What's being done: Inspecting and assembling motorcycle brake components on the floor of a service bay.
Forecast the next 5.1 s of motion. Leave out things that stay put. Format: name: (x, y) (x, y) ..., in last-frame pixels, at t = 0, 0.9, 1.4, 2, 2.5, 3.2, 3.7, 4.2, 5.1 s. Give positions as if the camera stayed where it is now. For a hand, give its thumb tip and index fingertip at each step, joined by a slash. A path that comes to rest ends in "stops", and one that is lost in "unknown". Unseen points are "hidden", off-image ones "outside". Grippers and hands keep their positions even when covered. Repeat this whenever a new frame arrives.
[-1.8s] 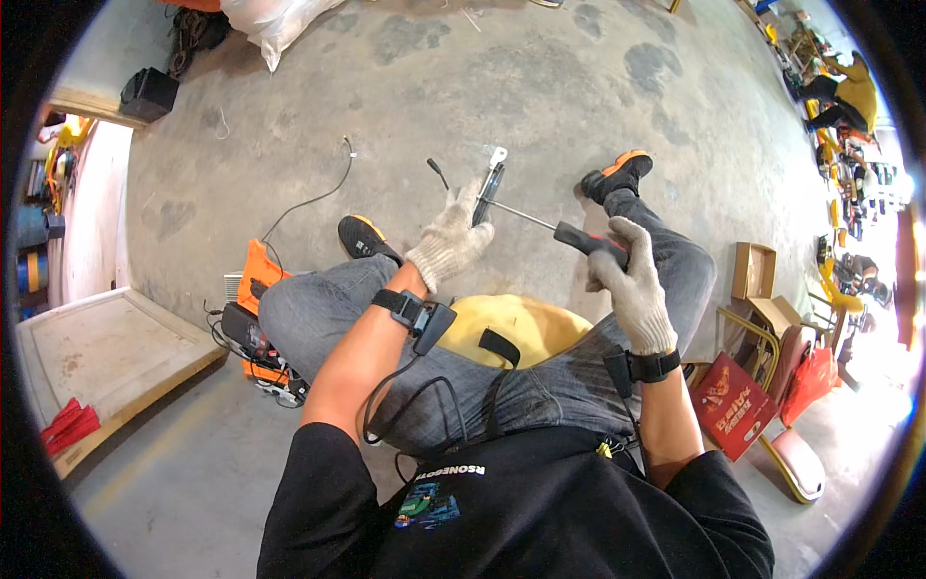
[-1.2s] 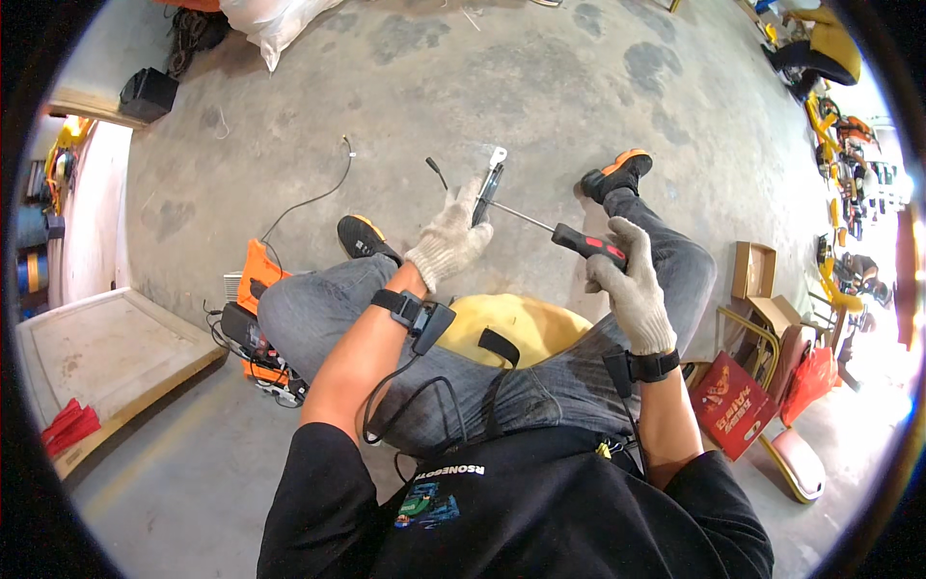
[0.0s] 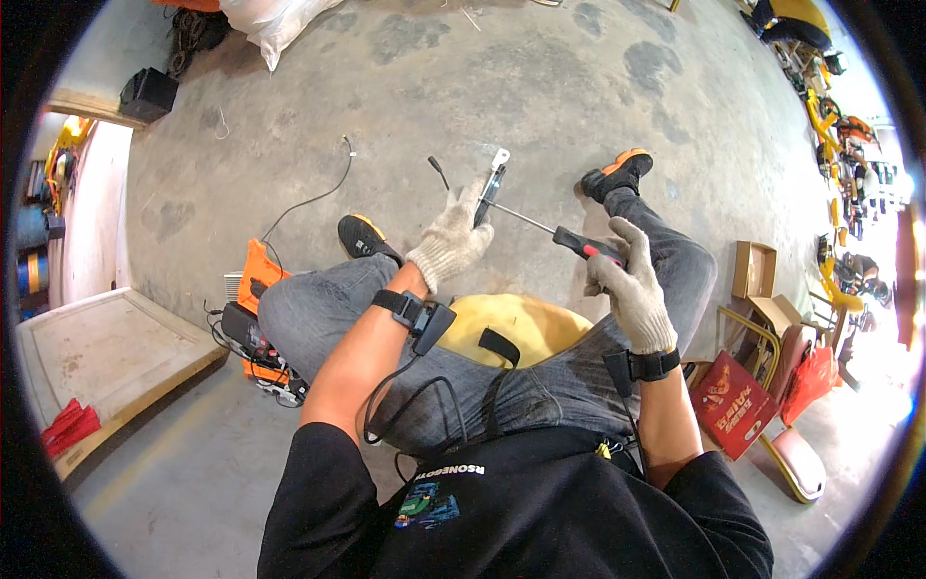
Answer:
black and red screwdriver: (569, 239) (569, 236) (571, 237) (532, 229) (485, 231) (477, 232) (505, 196) (559, 243) (557, 264)
black oval housing with metal bracket: (489, 193) (489, 194) (491, 194) (383, 155) (378, 181) (382, 180) (403, 180) (436, 211) (447, 223)
left hand: (486, 230)/(483, 174) (484, 230)/(482, 173) (487, 231)/(482, 179) (392, 161)/(389, 141) (384, 190)/(390, 181) (386, 186)/(392, 174) (376, 157)/(417, 174) (456, 228)/(459, 218) (462, 253)/(462, 245)
right hand: (601, 249)/(610, 227) (599, 249)/(606, 231) (604, 243)/(608, 230) (556, 228)/(554, 227) (490, 228)/(499, 234) (482, 228)/(492, 235) (522, 195)/(524, 199) (592, 248)/(581, 242) (589, 273)/(578, 259)

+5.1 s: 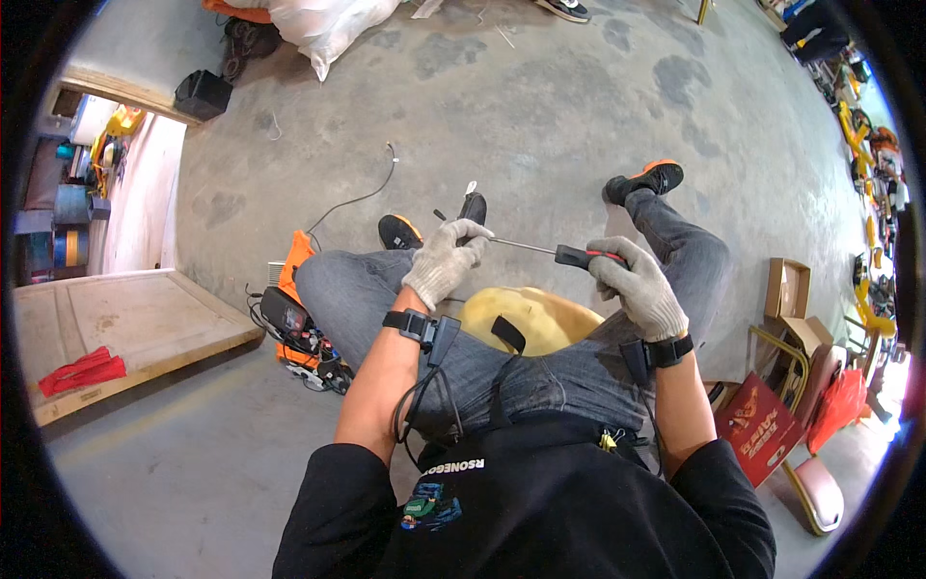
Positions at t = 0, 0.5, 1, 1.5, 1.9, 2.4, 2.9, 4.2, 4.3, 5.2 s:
black and red screwdriver: (569, 255) (570, 255) (571, 254) (571, 255) (572, 255) (571, 252) (586, 245) (561, 255) stops
left hand: (484, 244)/(485, 239) (484, 237)/(489, 235) (483, 235)/(490, 232) (483, 235)/(491, 231) (485, 235)/(492, 232) (485, 236)/(492, 232) (451, 203)/(473, 198) (459, 202)/(477, 195) (460, 202)/(477, 195) (468, 208)/(477, 196)
right hand: (597, 263)/(590, 253) (600, 263)/(592, 252) (600, 263)/(592, 252) (601, 259)/(592, 254) (600, 264)/(592, 254) (599, 262)/(595, 246) (616, 257)/(609, 244) (594, 269)/(590, 247) (594, 269)/(590, 247) (592, 266)/(599, 242)

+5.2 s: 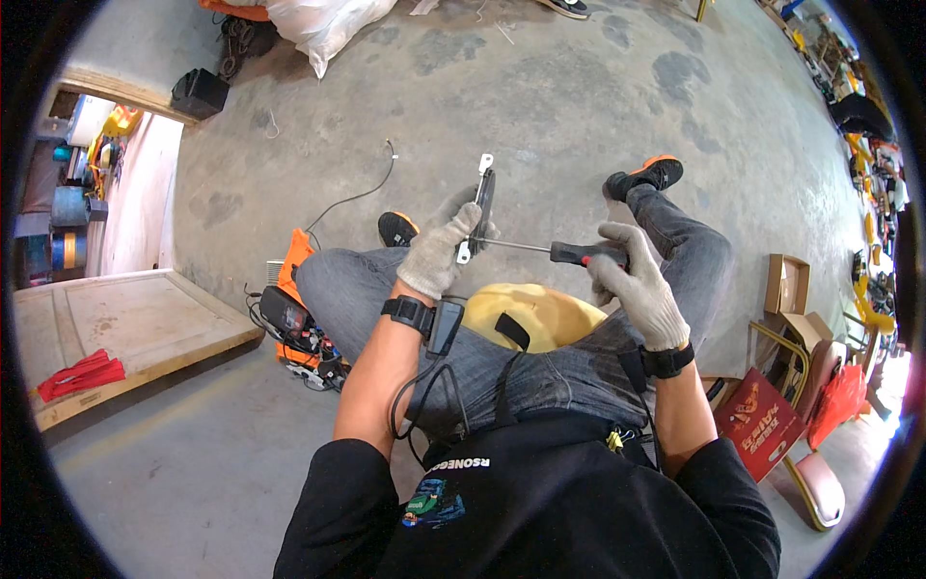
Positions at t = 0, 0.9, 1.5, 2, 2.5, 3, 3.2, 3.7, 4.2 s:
right hand: (596, 261)/(602, 238) (594, 260)/(603, 236) (591, 262)/(599, 240) (594, 260)/(600, 239) (590, 264)/(594, 249) (588, 269)/(593, 251) (591, 257)/(594, 248) (592, 259)/(593, 250) (586, 268)/(586, 261)

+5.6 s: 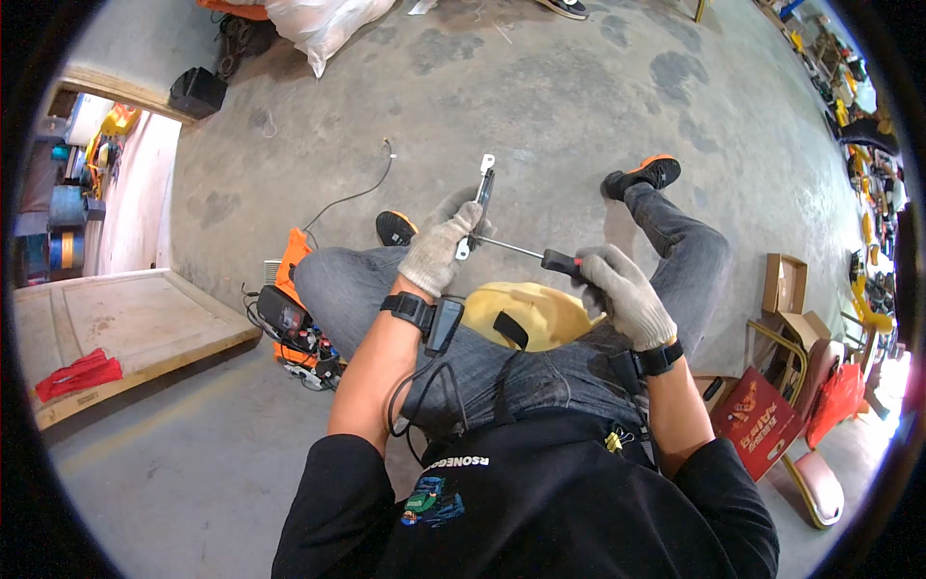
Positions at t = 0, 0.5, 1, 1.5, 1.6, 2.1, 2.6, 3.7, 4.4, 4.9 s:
black and red screwdriver: (556, 262) (557, 260) (580, 237) (572, 209) (573, 201) (572, 197) (540, 216) (495, 264) (484, 258) (499, 236)
black oval housing with metal bracket: (482, 207) (485, 206) (503, 233) (517, 248) (515, 241) (512, 222) (489, 206) (416, 242) (414, 263) (415, 254)
left hand: (471, 202)/(478, 195) (474, 201)/(484, 199) (492, 214)/(509, 225) (500, 216)/(528, 237) (494, 208)/(525, 231) (455, 187)/(506, 200) (463, 195)/(477, 185) (420, 237)/(427, 226) (424, 248)/(432, 251) (417, 241)/(419, 230)
right hand: (585, 267)/(578, 267) (587, 265)/(581, 260) (566, 268)/(567, 252) (553, 237)/(554, 219) (552, 231)/(554, 215) (549, 224)/(544, 212) (514, 227)/(509, 222) (490, 267)/(503, 277) (481, 257)/(498, 270) (504, 236)/(505, 247)

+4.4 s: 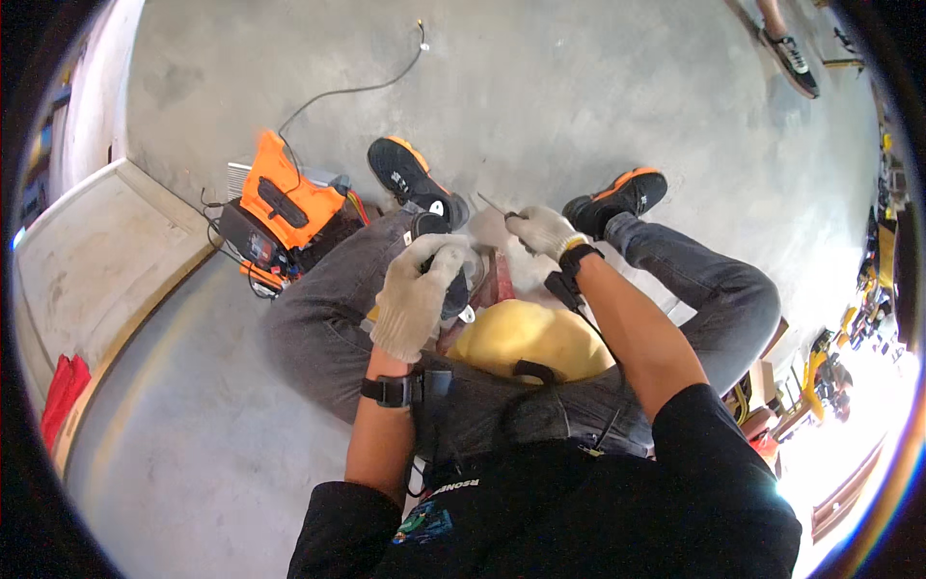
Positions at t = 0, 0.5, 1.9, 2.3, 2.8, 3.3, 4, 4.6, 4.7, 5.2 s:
black and red screwdriver: (511, 219) (563, 282) (579, 323) (576, 325) (580, 324) (588, 301) (612, 272) (606, 264) stops
black oval housing with metal bracket: (437, 263) (441, 251) (468, 257) (471, 255) (469, 259) (468, 260) (468, 244) (479, 245) stops
left hand: (456, 250)/(463, 245) (451, 245)/(453, 215) (492, 266)/(492, 248) (492, 266)/(493, 249) (493, 272)/(490, 253) (493, 269)/(492, 252) (482, 259)/(452, 191) (492, 267)/(471, 198) (493, 268)/(474, 200) (490, 268)/(478, 202)
right hand: (509, 221)/(521, 235) (572, 294)/(563, 290) (591, 337)/(574, 326) (586, 340)/(575, 334) (593, 343)/(583, 312) (626, 309)/(619, 284) (646, 291)/(644, 259) (643, 284)/(637, 252) stops

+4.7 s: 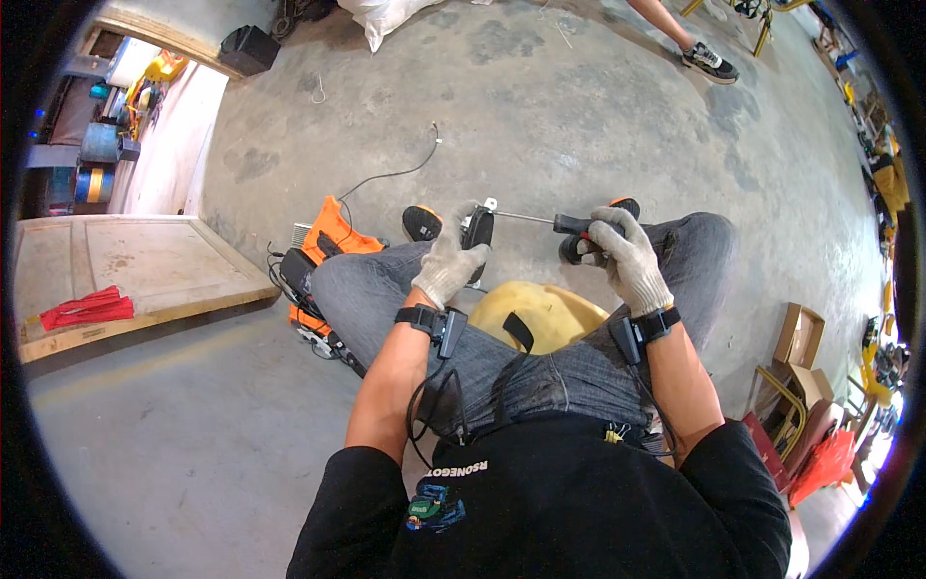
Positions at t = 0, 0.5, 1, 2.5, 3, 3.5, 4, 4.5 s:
right hand: (595, 224)/(591, 215) (594, 224)/(590, 215) (589, 229)/(591, 215) (580, 237)/(593, 214) stops

